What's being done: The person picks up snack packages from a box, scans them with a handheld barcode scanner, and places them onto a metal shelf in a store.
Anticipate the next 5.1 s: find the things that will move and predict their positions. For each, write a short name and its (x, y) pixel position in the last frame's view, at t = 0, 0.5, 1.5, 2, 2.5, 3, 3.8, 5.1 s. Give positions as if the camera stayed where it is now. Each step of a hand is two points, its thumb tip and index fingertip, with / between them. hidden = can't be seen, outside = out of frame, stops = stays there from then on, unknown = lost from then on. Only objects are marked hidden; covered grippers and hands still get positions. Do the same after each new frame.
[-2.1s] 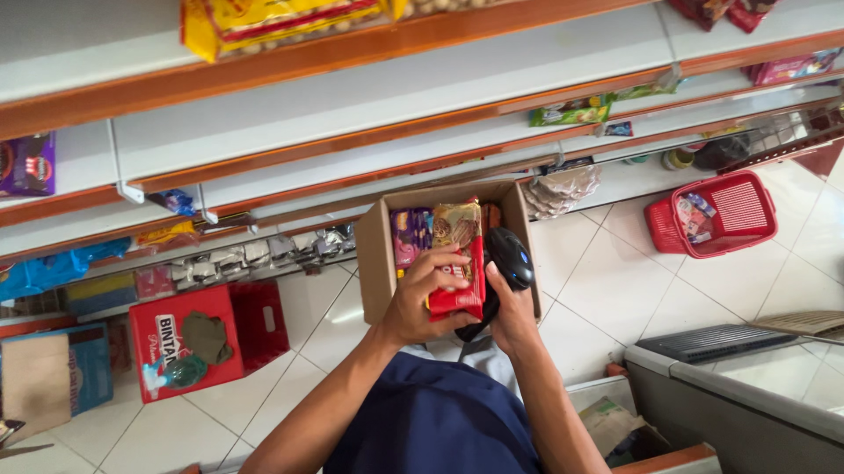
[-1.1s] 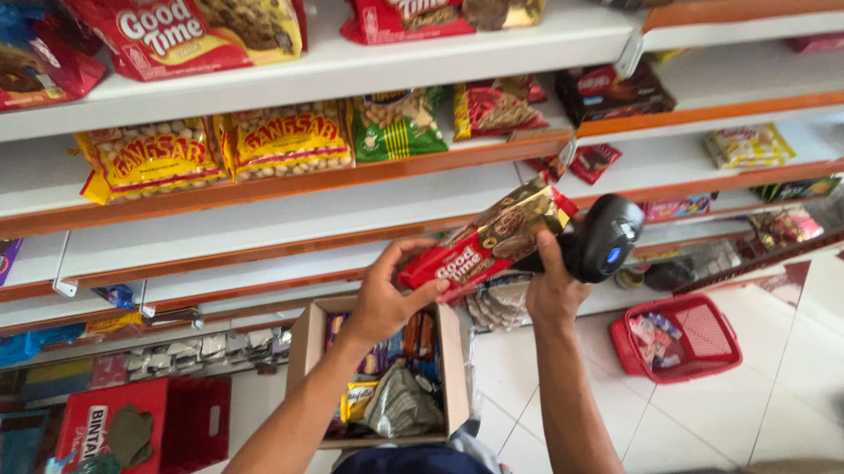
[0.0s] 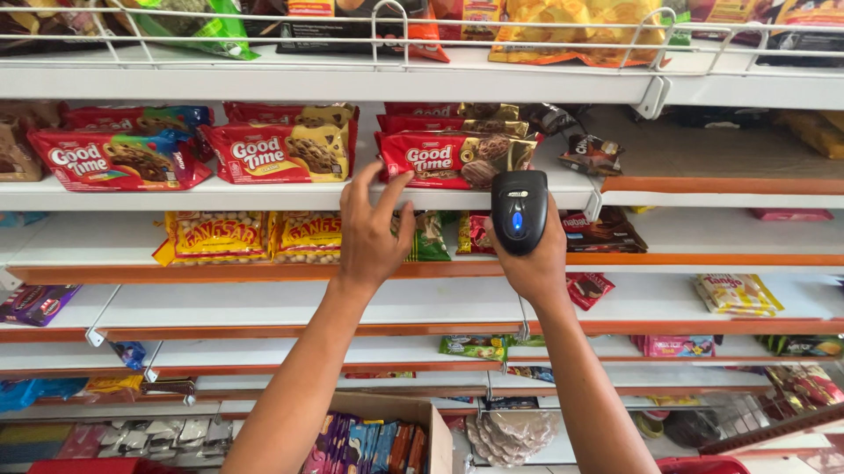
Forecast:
black handheld barcode scanner: (518, 212) (500, 212) (462, 438) outside outside outside outside outside
yellow Wafello wafer pack: (337, 451) (337, 451) (337, 451) (337, 451) (389, 445) (360, 441) (414, 472) (362, 450)
green and white checked cloth: (430, 449) (430, 449) (430, 449) (430, 449) (430, 449) (430, 449) (430, 449) (347, 421)
left hand: (410, 203)/(407, 174) (408, 205)/(404, 173) (389, 455)/(390, 450) outside outside outside/(374, 461) outside (355, 429)/(359, 426)
right hand: (487, 221)/(517, 187) (477, 229)/(498, 185) (441, 452)/(450, 448) outside outside outside outside outside

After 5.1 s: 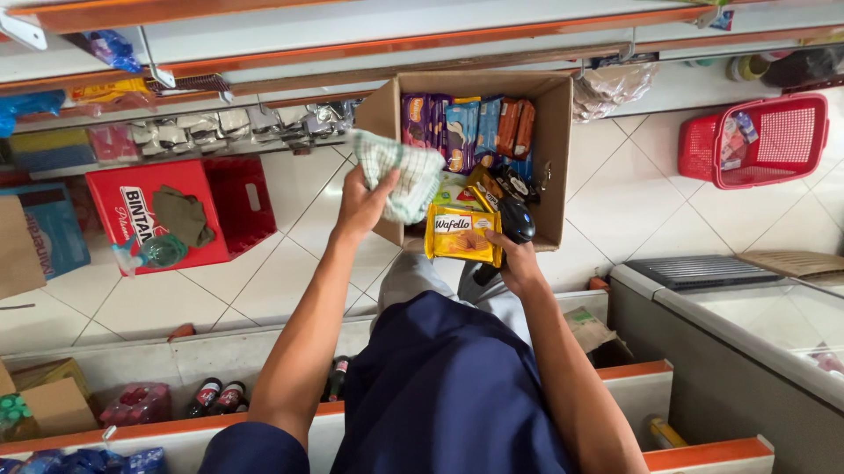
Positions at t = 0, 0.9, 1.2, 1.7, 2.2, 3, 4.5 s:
black handheld barcode scanner: (516, 221) (502, 213) (500, 212) (512, 201) (503, 198) (498, 197) (447, 234)
yellow Wafello wafer pack: (463, 234) (442, 228) (440, 227) (449, 216) (456, 210) (437, 193) (440, 160)
green and white checked cloth: (400, 174) (396, 173) (398, 173) (381, 185) stops
left hand: (398, 173)/(399, 165) (373, 178)/(368, 155) (414, 197)/(409, 184) (437, 206)/(435, 194) (464, 205)/(456, 177) (424, 193)/(430, 181) (399, 165)/(443, 159)
right hand: (488, 234)/(490, 218) (474, 228)/(473, 217) (472, 225)/(471, 214) (484, 212)/(486, 197) (492, 206)/(478, 197) (473, 208)/(473, 198) (420, 251)/(423, 252)

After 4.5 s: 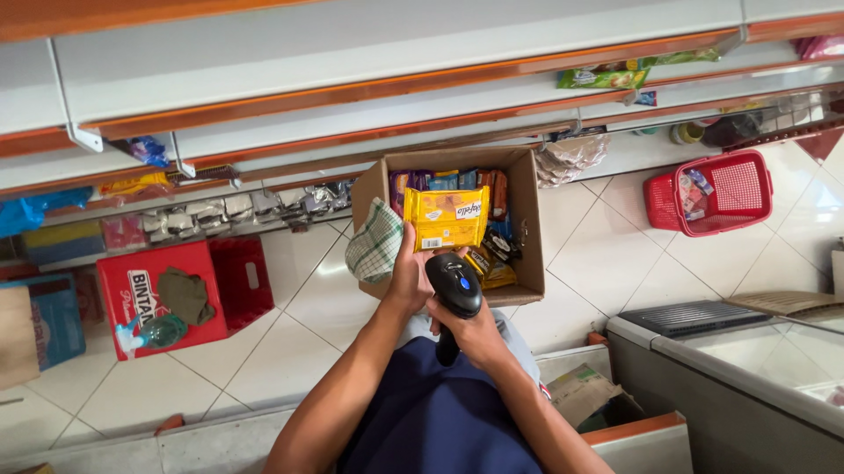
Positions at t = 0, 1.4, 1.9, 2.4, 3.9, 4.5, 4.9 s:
black handheld barcode scanner: (454, 286) (801, 289) outside outside outside (812, 124) (656, 188)
yellow Wafello wafer pack: (446, 219) (795, 287) outside outside outside hidden hidden
left hand: (404, 225)/(443, 218) (753, 261)/(739, 231) outside outside outside (804, 156)/(804, 155) (584, 235)/(563, 228)
right hand: (429, 303)/(431, 305) (775, 297)/(763, 279) outside outside outside (787, 148)/(777, 134) (651, 215)/(640, 202)

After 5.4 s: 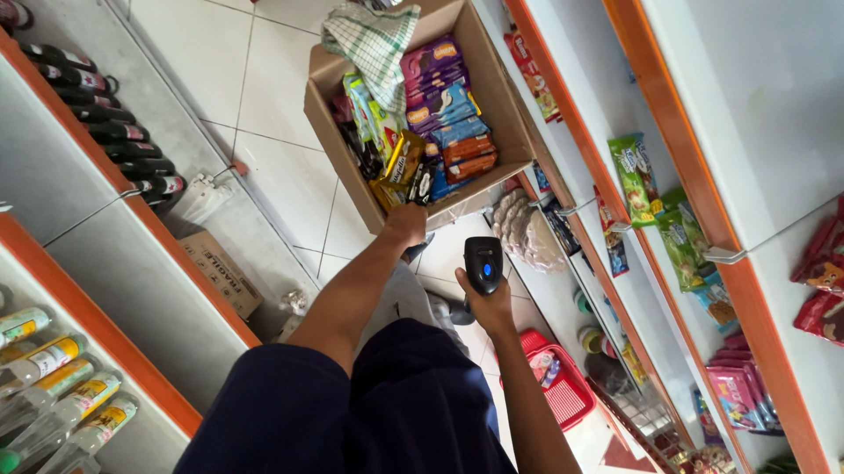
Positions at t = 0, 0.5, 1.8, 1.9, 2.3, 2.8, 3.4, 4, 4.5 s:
black handheld barcode scanner: (483, 265) (475, 259) (554, 263) (552, 270) (572, 286) (548, 299) (569, 315) (657, 410) outside
yellow Wafello wafer pack: (400, 163) (400, 163) (517, 231) (522, 230) (530, 230) (537, 252) (541, 257) (627, 356) outside
left hand: (417, 229)/(418, 222) (442, 233)/(431, 232) (496, 252)/(507, 199) (517, 258)/(520, 208) (527, 233)/(531, 230) (540, 262)/(544, 239) (539, 270)/(551, 253) (611, 390)/(679, 381) outside
right hand: (457, 274)/(467, 283) (449, 269)/(459, 260) (517, 252)/(535, 250) (519, 258)/(531, 252) (540, 277)/(543, 267) (518, 311)/(527, 314) (534, 318)/(538, 314) (620, 391)/(662, 376) outside

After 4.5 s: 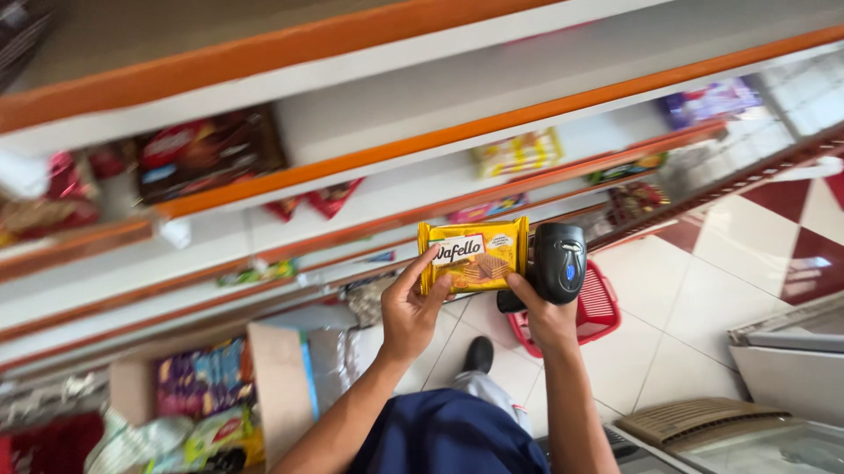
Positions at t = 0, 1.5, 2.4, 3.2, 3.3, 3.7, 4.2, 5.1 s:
black handheld barcode scanner: (558, 263) outside (575, 180) (309, 356) (306, 360) (296, 360) (290, 353) (273, 343)
yellow Wafello wafer pack: (473, 257) outside hidden hidden hidden hidden hidden hidden
light green Nabati wafer pack: (224, 433) (224, 433) (224, 433) (224, 433) (224, 433) (224, 433) (221, 380) (213, 380)
left hand: (447, 280)/(439, 247) outside (527, 220)/(527, 221) (297, 384)/(289, 380) (296, 374)/(286, 373) (290, 356)/(279, 366) (289, 346)/(288, 351) (294, 341)/(280, 347)
right hand: (511, 280)/(527, 257) outside (550, 220)/(525, 199) (307, 379)/(307, 371) (304, 384)/(306, 376) (292, 385)/(298, 377) (289, 377)/(291, 368) (271, 370)/(274, 354)

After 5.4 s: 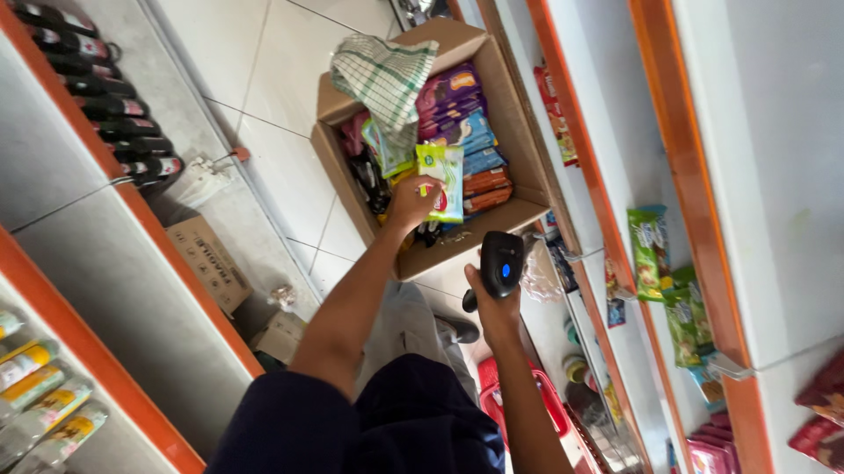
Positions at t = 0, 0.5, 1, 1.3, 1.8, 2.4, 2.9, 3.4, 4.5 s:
black handheld barcode scanner: (501, 265) (517, 260) (507, 256) (508, 255) (516, 263) (524, 283) (545, 301) (524, 325) outside
light green Nabati wafer pack: (440, 182) (476, 258) (462, 250) (461, 246) (469, 251) (484, 271) (516, 283) (566, 326) outside
pair of light green Nabati wafer packs: (389, 147) (389, 147) (389, 147) (388, 145) (434, 186) (454, 189) stops
left hand: (438, 189)/(442, 185) (461, 227)/(455, 199) (415, 171)/(403, 145) (413, 164)/(402, 151) (429, 202)/(422, 180) (451, 224)/(449, 215) (498, 261)/(501, 252) (514, 282)/(507, 257) (627, 464)/outside
right hand: (467, 270)/(478, 260) (483, 269)/(493, 261) (475, 265)/(486, 254) (475, 262)/(484, 253) (485, 268)/(499, 252) (491, 283)/(505, 272) (516, 300)/(519, 286) (499, 338)/(509, 339) outside/(641, 459)

